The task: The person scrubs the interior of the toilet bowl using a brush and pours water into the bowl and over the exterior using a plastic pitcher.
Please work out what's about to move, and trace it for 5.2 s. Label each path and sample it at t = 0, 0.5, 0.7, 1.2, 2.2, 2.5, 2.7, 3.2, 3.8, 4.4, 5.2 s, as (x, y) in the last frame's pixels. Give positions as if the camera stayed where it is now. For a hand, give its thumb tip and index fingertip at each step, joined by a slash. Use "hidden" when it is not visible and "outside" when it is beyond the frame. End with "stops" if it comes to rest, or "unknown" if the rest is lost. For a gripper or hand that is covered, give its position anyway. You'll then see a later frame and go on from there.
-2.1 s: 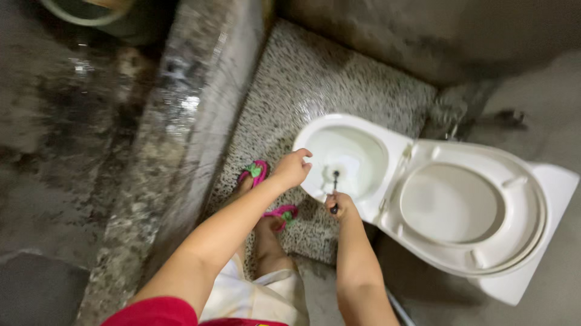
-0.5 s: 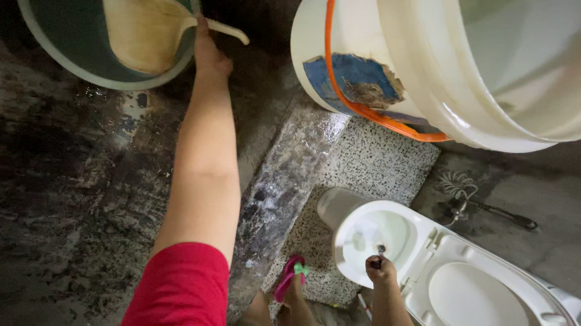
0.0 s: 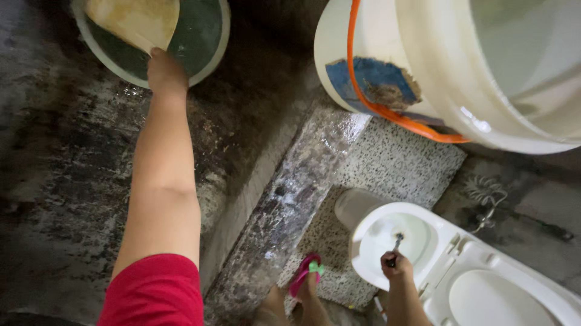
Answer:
toilet brush with black handle and white head: (397, 245) (396, 258) (401, 262) (405, 272) (396, 275) (388, 270) (390, 265) (377, 269) (402, 288) (394, 295) (405, 299)
yellowed plastic water dipper: (134, 20) (160, 57) (215, 135) outside outside (439, 310) (432, 298) (414, 281) (424, 299) (413, 291) (439, 286)
left hand: (176, 63)/(164, 57) (170, 114)/(165, 109) (200, 212)/(197, 207) outside outside outside outside/(410, 321) (399, 319)/(394, 307) outside (398, 325)/(393, 313) (407, 322)/(410, 311)
right hand: (395, 243)/(394, 246) (400, 251)/(399, 258) (398, 259)/(397, 261) (402, 262)/(403, 260) (379, 278)/(382, 278) (376, 280)/(375, 283) (373, 281)/(370, 283) (363, 285)/(362, 287) (395, 318)/(397, 315) (387, 312)/(383, 316) (402, 312)/(390, 306)

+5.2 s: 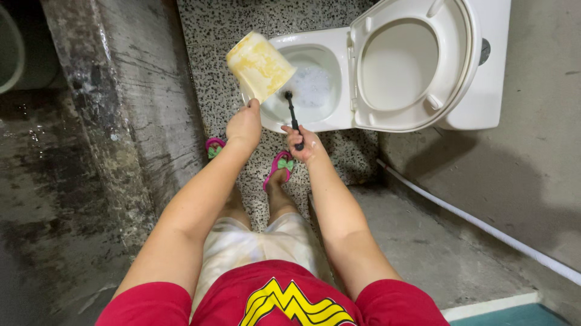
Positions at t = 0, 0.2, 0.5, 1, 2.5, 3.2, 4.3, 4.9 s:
toilet brush with black handle and white head: (292, 113) (294, 113) (301, 105) (311, 121) (104, 168) hidden outside outside
yellowed plastic water dipper: (260, 68) (273, 66) (276, 61) (222, 88) (59, 218) outside outside hidden
left hand: (251, 116)/(249, 106) (255, 115)/(254, 103) (257, 114)/(257, 101) (230, 125)/(231, 120) (86, 227)/(89, 220) (36, 210)/(39, 202) (37, 14)/(27, 4) outside
right hand: (300, 126)/(283, 127) (302, 124)/(292, 123) (306, 120)/(299, 118) (309, 133)/(311, 141) (121, 173)/(123, 165) (46, 195)/(57, 199) outside outside

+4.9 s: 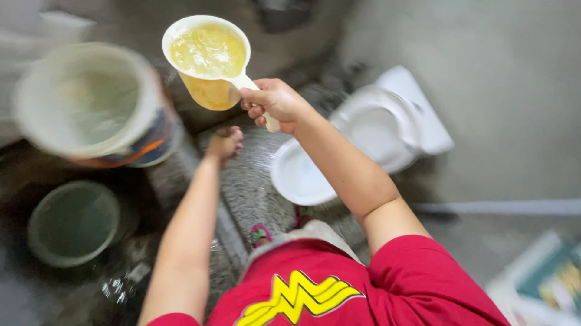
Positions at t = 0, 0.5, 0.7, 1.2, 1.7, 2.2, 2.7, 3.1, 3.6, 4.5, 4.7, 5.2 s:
yellowed plastic water dipper: (209, 63) (477, 105) (496, 127) (469, 130) (455, 107) (465, 135) (470, 141) (461, 129) (448, 103) (429, 129) (431, 128) (435, 116)
white toilet seat with lid: (377, 131) (377, 131) (378, 133) (342, 147) stops
left hand: (241, 134)/(240, 131) (406, 136)/(409, 123) (433, 145)/(434, 132) (406, 152)/(396, 145) (421, 111)/(419, 92) (442, 142)/(445, 127) (444, 158)/(446, 147) (386, 117)/(379, 99) (407, 105)/(399, 93) (418, 141)/(416, 139) (417, 135)/(412, 111) (419, 129)/(425, 96)
right hand: (245, 92)/(244, 95) (470, 141)/(467, 142) (490, 161)/(489, 164) (468, 162)/(467, 162) (449, 138)/(447, 137) (460, 161)/(460, 163) (464, 167)/(462, 169) (451, 154)/(457, 153) (445, 130)/(444, 134) (421, 162)/(414, 162) (423, 157)/(417, 153) (436, 128)/(428, 125)

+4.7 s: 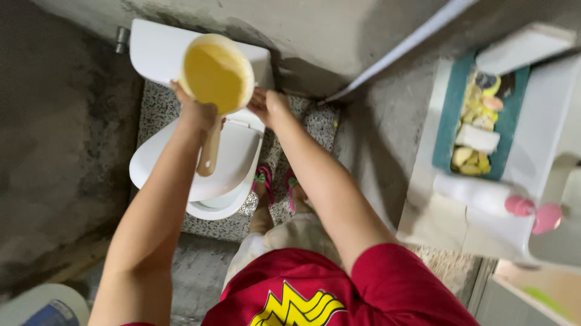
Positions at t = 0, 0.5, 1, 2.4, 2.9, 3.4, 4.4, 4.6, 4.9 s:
yellowed plastic water dipper: (217, 77) (202, 64) (259, 61) (132, 35) (131, 40) (54, 142) outside outside outside
white toilet seat with lid: (195, 160) (195, 160) (195, 160) (195, 160) (195, 160) (192, 174) (163, 268) (154, 295) outside
left hand: (211, 106)/(176, 84) (208, 92)/(159, 60) (256, 93)/(246, 87) (151, 41)/(146, 36) (164, 52)/(175, 55) (144, 149)/(142, 143) outside/(79, 323) (101, 325)/(92, 320) outside
right hand: (262, 90)/(254, 90) (244, 39)/(234, 43) (263, 108)/(259, 96) (163, 94)/(150, 61) (179, 104)/(161, 73) (129, 172)/(118, 158) outside outside outside

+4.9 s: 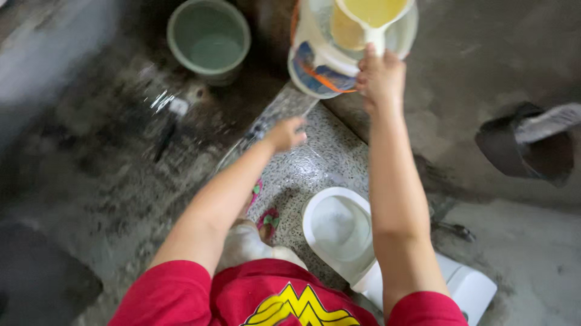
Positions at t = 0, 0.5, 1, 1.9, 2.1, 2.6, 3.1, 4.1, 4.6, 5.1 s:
toilet brush with black handle and white head: (170, 128) (170, 128) (170, 128) (170, 128) (169, 124) (138, 129) (94, 159) (69, 186) (71, 177) (125, 175)
yellowed plastic water dipper: (368, 16) (186, 99) (141, 118) (198, 105) (195, 101) (172, 126) (123, 135) (69, 175) (86, 144) (207, 41)
left hand: (302, 136)/(301, 120) (163, 92)/(164, 82) (128, 150)/(132, 152) (192, 171)/(190, 169) (197, 158)/(192, 155) (168, 140)/(177, 143) (137, 173)/(140, 178) (116, 168)/(122, 161) (125, 195)/(129, 198) (149, 192)/(158, 205)
right hand: (368, 46)/(366, 55) (218, 140)/(222, 136) (160, 146)/(168, 147) (221, 131)/(225, 132) (219, 130)/(224, 130) (197, 151)/(204, 144) (156, 163)/(165, 152) (118, 204)/(129, 187) (130, 184)/(145, 175) (238, 110)/(251, 103)

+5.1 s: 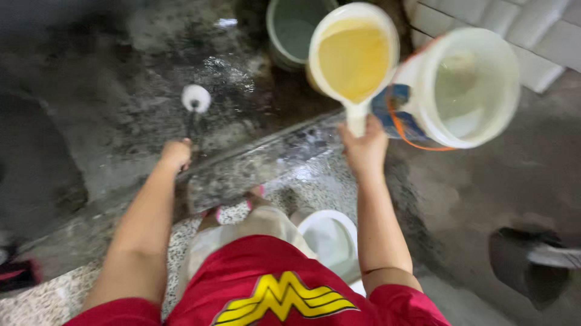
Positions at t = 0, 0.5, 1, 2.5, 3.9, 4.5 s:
toilet brush with black handle and white head: (192, 120) (236, 111) (226, 112) (113, 184) outside hidden
yellowed plastic water dipper: (353, 56) (496, 73) (447, 106) hidden hidden hidden
left hand: (190, 140)/(192, 156) (231, 129)/(234, 135) (241, 126)/(247, 128) (130, 267)/(123, 270) outside outside
right hand: (339, 124)/(351, 122) (462, 104)/(459, 108) (301, 107)/(310, 105) (155, 193)/(153, 183) outside outside

